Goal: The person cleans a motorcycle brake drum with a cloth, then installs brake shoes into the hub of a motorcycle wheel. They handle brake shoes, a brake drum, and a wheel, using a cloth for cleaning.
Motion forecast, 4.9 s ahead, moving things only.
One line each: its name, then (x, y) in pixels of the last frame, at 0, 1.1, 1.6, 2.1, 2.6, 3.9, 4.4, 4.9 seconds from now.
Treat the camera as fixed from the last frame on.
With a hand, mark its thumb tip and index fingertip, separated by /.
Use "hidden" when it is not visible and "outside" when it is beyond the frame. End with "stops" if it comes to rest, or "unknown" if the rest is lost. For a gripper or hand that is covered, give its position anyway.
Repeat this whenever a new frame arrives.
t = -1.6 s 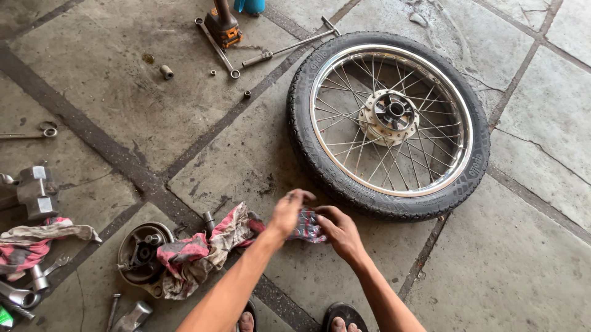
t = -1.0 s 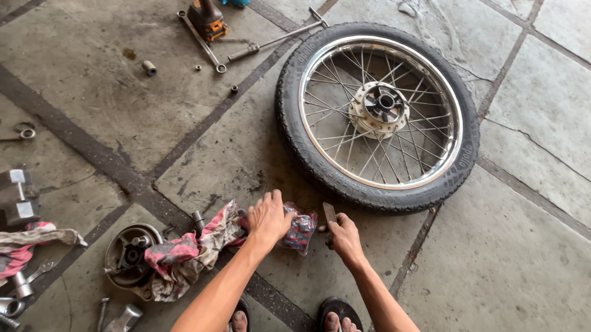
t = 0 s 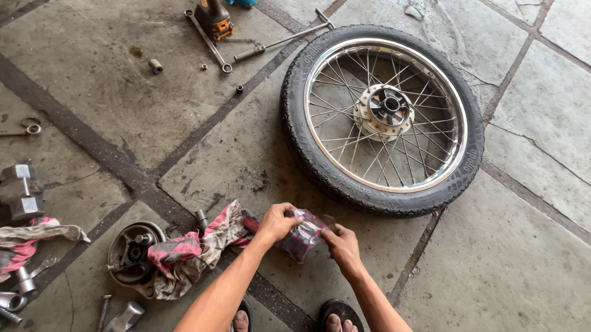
red-printed clear plastic bag: (303, 234) (301, 255) (300, 254) (295, 242) (287, 226) (295, 239) (291, 243) (270, 221)
left hand: (301, 216)/(297, 211) (309, 229)/(310, 227) (299, 222)/(301, 222) (301, 212)/(302, 209) (286, 202)/(287, 201) (291, 210)/(290, 209) (295, 213)/(295, 214) (265, 209)/(272, 207)
right hand: (324, 230)/(324, 236) (312, 248)/(316, 244) (316, 256)/(318, 250) (312, 234)/(316, 229) (333, 254)/(335, 249) (311, 239)/(311, 236) (305, 237)/(307, 234) (327, 240)/(324, 236)

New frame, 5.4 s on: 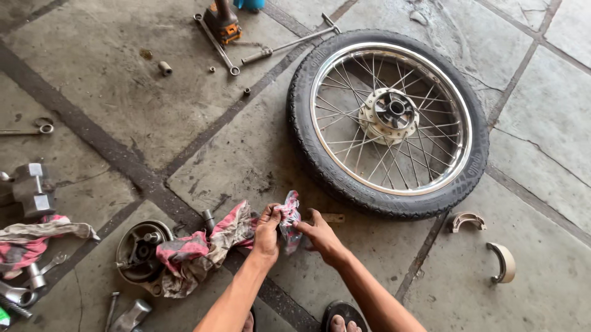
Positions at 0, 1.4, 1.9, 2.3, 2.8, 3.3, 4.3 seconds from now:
red-printed clear plastic bag: (290, 222) (298, 227) (296, 234) (300, 232) (301, 231) (300, 237) (293, 226)
left hand: (277, 209)/(281, 210) (293, 220)/(288, 220) (293, 222)/(288, 219) (299, 223)/(295, 226) (296, 226)/(293, 225) (294, 229)/(289, 232) (289, 212)/(286, 216)
right hand: (297, 223)/(306, 213) (302, 246)/(307, 218) (302, 257)/(304, 228) (304, 232)/(309, 220) (301, 229)/(305, 219) (300, 232)/(305, 218) (293, 236)/(296, 221)

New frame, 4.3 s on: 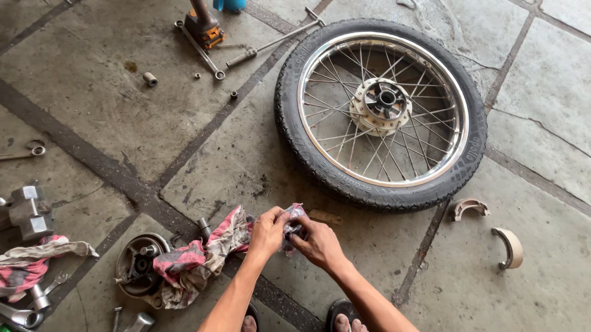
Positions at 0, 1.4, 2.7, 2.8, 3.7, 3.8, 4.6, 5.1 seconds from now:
red-printed clear plastic bag: (293, 227) (283, 211) (284, 222) (282, 222) (277, 226) (280, 229) (260, 204) (261, 201)
bunch of black rubber dampers: hidden (289, 215) hidden hidden (281, 228) (279, 228) (272, 215) (273, 206)
left hand: (287, 212)/(284, 217) (280, 202)/(275, 204) (277, 238)/(281, 227) (276, 241)/(277, 230) (275, 244)/(274, 237) (273, 238)/(270, 230) (260, 197)/(279, 190) (258, 190)/(280, 186)
right hand: (292, 237)/(295, 222) (314, 210)/(310, 204) (294, 242)/(289, 219) (290, 242)/(285, 223) (293, 231)/(296, 222) (304, 224)/(307, 214) (288, 215)/(293, 211) (337, 194)/(331, 194)

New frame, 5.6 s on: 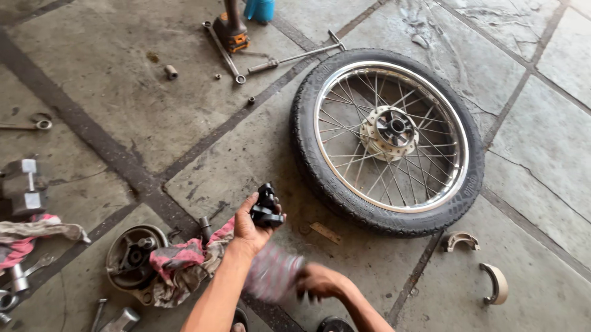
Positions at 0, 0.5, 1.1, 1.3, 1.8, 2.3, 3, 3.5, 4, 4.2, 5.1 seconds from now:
red-printed clear plastic bag: (274, 274) (258, 301) stops
spoked motorcycle wheel: (388, 139) (388, 139) (388, 141) (381, 158) (347, 219) stops
bunch of black rubber dampers: (266, 207) (270, 209) (251, 189) (251, 189) (226, 200) (229, 189) (205, 234) (375, 232) (463, 164) (407, 187) (403, 233)
left hand: (256, 194)/(266, 195) (276, 210)/(266, 202) (283, 243)/(278, 221) (262, 214)/(252, 186) (221, 213)/(230, 181) (226, 201)/(231, 171) (207, 222)/(188, 201) (367, 237)/(366, 205) (423, 163)/(438, 147) (387, 179)/(399, 160) (351, 210)/(360, 195)
right hand: (304, 271)/(302, 269) (321, 248)/(330, 234) (361, 198)/(371, 202) (340, 217)/(354, 221) (285, 303)/(296, 269) (294, 298)/(294, 269) (318, 277)/(316, 258) (380, 210)/(358, 204) (445, 129)/(426, 139) (406, 173)/(397, 178) (396, 214)/(384, 205)

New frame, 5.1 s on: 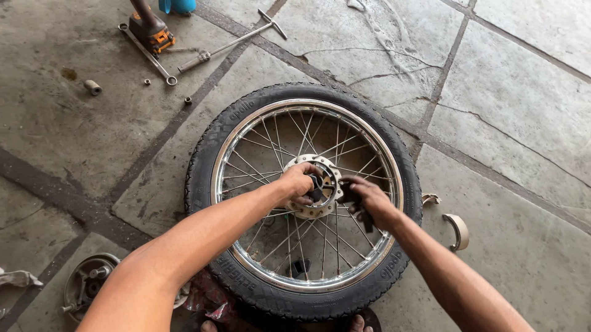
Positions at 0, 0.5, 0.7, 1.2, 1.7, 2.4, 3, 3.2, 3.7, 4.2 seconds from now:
bunch of black rubber dampers: (356, 203) (357, 214) (359, 218) (348, 208) (336, 198) (270, 205) (274, 206) (276, 207) (279, 210) (285, 209)
black rubber damper: (314, 189) (330, 187) (327, 191) stops
left hand: (313, 190)/(320, 173) (326, 187)/(319, 184) (318, 197)/(313, 186) (318, 187)/(320, 183) (325, 152)/(341, 180) (272, 171)/(285, 183) (278, 173)/(288, 186) (282, 174)/(291, 187) (286, 176)/(296, 188) (293, 179)/(301, 188)
right hand: (354, 185)/(343, 178) (337, 188)/(331, 189) (335, 194)/(329, 194) (338, 196)/(339, 183) (337, 167)/(336, 163) (319, 203)/(337, 193) (328, 196)/(334, 189) (325, 200)/(331, 193) (318, 201)/(326, 194) (321, 217)/(324, 196)

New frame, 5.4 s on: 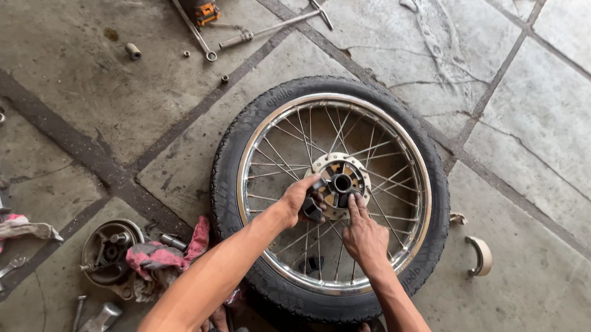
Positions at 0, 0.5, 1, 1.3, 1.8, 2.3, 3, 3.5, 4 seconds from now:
bunch of black rubber dampers: (313, 205) (321, 216) (313, 226) (310, 232) (335, 233) (319, 205) (304, 182) (305, 180) hidden
black rubber damper: hidden (337, 199) (332, 199) (324, 199) (324, 191) (322, 186) stops
left hand: (318, 174)/(321, 189) (333, 198)/(336, 191) (333, 207)/(332, 198) (324, 200)/(324, 199) (323, 189)/(309, 179) (315, 182)/(320, 196) (310, 186)/(308, 182) (311, 185)/(311, 178) (305, 202)/(321, 187)
right hand: (353, 225)/(354, 195) (341, 211)/(346, 187) (349, 202)/(337, 215) (335, 213)/(315, 212) (325, 226)/(330, 223) (324, 211)/(336, 194) (331, 208)/(324, 176) (319, 210)/(322, 179) (328, 228)/(330, 199)

